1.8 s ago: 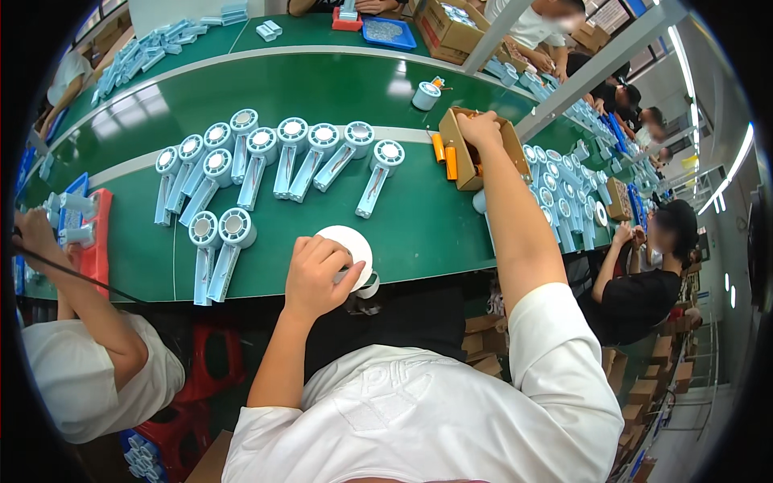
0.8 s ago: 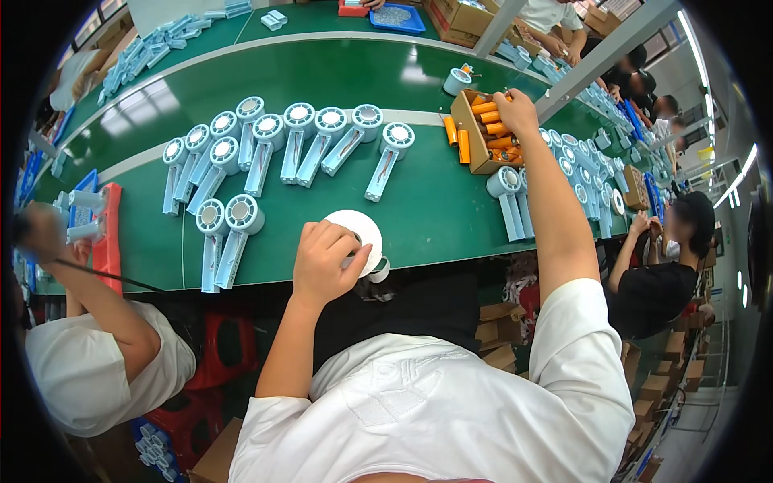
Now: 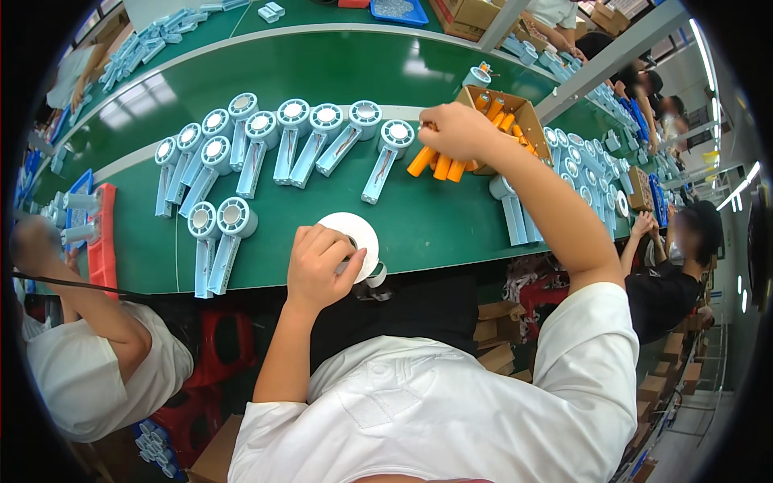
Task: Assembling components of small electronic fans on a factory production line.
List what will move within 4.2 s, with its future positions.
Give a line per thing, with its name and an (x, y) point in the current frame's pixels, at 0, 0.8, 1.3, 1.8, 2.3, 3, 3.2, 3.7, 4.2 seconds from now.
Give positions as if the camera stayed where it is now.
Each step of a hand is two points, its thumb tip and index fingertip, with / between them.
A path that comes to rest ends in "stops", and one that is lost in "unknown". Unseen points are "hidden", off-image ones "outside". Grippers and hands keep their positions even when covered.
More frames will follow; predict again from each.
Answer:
orange battery with wire: hidden hidden (499, 124) (399, 219) (399, 256) (398, 270) (396, 276) (389, 274) (415, 261)
bunch of orange batteries: (440, 163) (443, 137) stops
left hand: (361, 249)/(354, 257) (360, 251)/(352, 258) (400, 245)/(395, 235) (412, 252)/(404, 221) (407, 273)/(399, 250) (401, 286)/(402, 260) (399, 289)/(399, 264) (394, 287)/(391, 264) (374, 288)/(379, 259)
right hand: (433, 124)/(438, 132) (476, 108)/(480, 107) (491, 135)/(496, 130) (466, 195)/(470, 192) (410, 248)/(397, 218) (433, 256)/(412, 228) (432, 250)/(407, 235) (411, 282)/(402, 254) (415, 276)/(429, 238)

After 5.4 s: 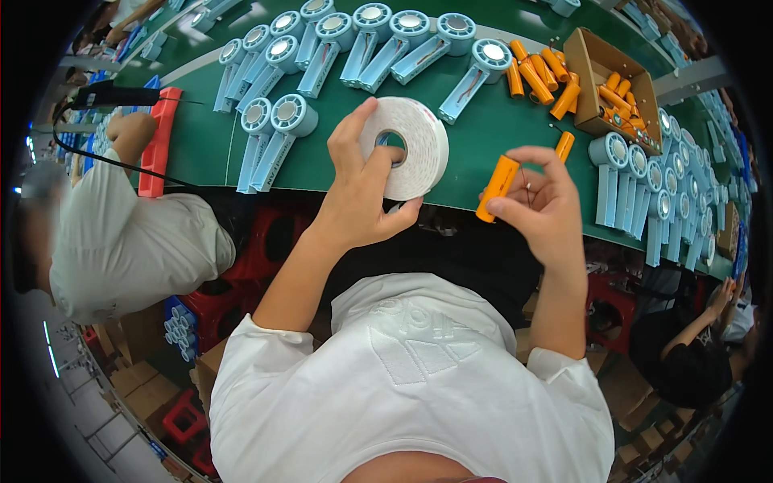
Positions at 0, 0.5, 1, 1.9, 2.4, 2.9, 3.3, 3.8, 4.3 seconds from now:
white foam tape roll: (400, 149) (416, 159) (408, 153) (365, 158) (359, 155) stops
orange battery with wire: (498, 188) (478, 171) (469, 121) (532, 114) (561, 173) (552, 187) (559, 188) (553, 180) (510, 158)
light blue fan housing: (476, 77) (476, 77) (476, 77) (476, 77) (477, 113) (505, 126) (493, 154) (504, 161) (492, 160)
left hand: (415, 196)/(399, 160) (411, 210)/(416, 175) (434, 199)/(418, 160) (394, 182)/(384, 150) (462, 172)/(467, 157) (469, 106)/(479, 105) (455, 132)/(466, 131) (477, 151)/(480, 150) (474, 153)/(477, 154)
right hand: (484, 211)/(503, 157) (474, 190)/(473, 131) (448, 144)/(488, 94) (535, 113)/(546, 106) (540, 177)/(566, 153) (528, 190)/(554, 162) (538, 189)/(566, 165) (539, 185)/(571, 185) (522, 174)/(514, 153)

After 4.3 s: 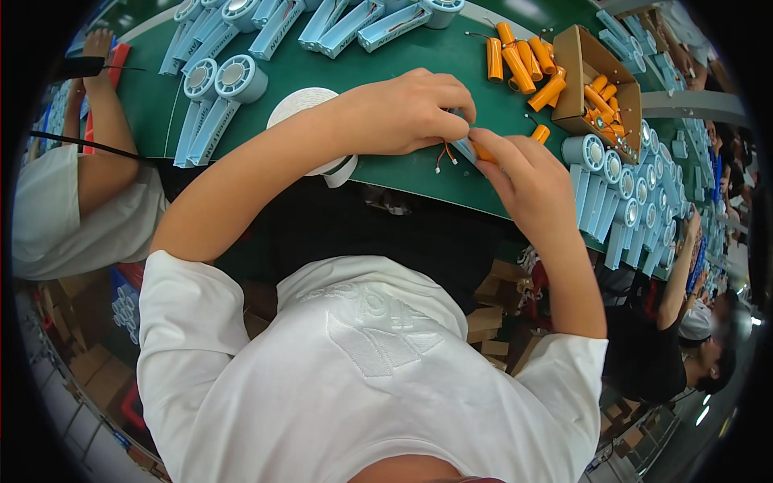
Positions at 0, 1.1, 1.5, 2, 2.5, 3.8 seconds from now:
orange battery with wire: (488, 150) (459, 143) (460, 153) (469, 150) (490, 163) (640, 49)
orange battery with wire: (539, 135) (539, 135) (539, 135) (539, 135) (539, 135) (494, 176)
light blue fan housing: (461, 146) (453, 154) (453, 152) (468, 155) (481, 159) (628, 42)
left hand: (439, 134)/(443, 136) (444, 137)/(448, 137) (447, 134)/(453, 133) (454, 137)/(456, 136) (443, 130)/(452, 129) (491, 181)/(517, 143)
right hand: (490, 163)/(485, 141) (481, 155)/(478, 139) (482, 172)/(474, 143) (485, 161)/(482, 149) (477, 149)/(472, 145) (505, 217)/(506, 134)

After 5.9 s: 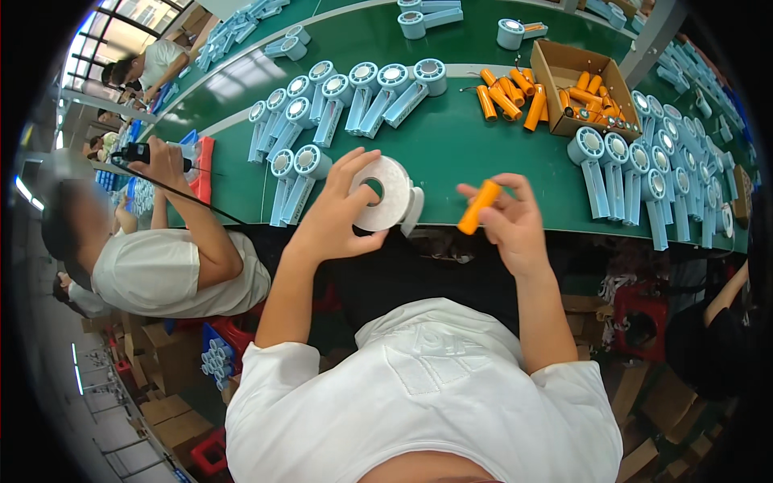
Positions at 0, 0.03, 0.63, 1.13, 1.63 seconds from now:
white foam tape roll: (380, 193) (385, 192) (399, 158) (428, 187) (425, 178)
orange battery with wire: (479, 206) (467, 209) (435, 248) (488, 193) (471, 147)
left hand: (382, 229)/(378, 202) (387, 228)/(382, 201) (429, 194)/(404, 173) (428, 227)/(421, 200) (449, 220)/(435, 188)
right hand: (480, 213)/(496, 180) (471, 215)/(484, 181) (433, 254)/(435, 218) (485, 200)/(482, 160) (457, 159)/(473, 121)

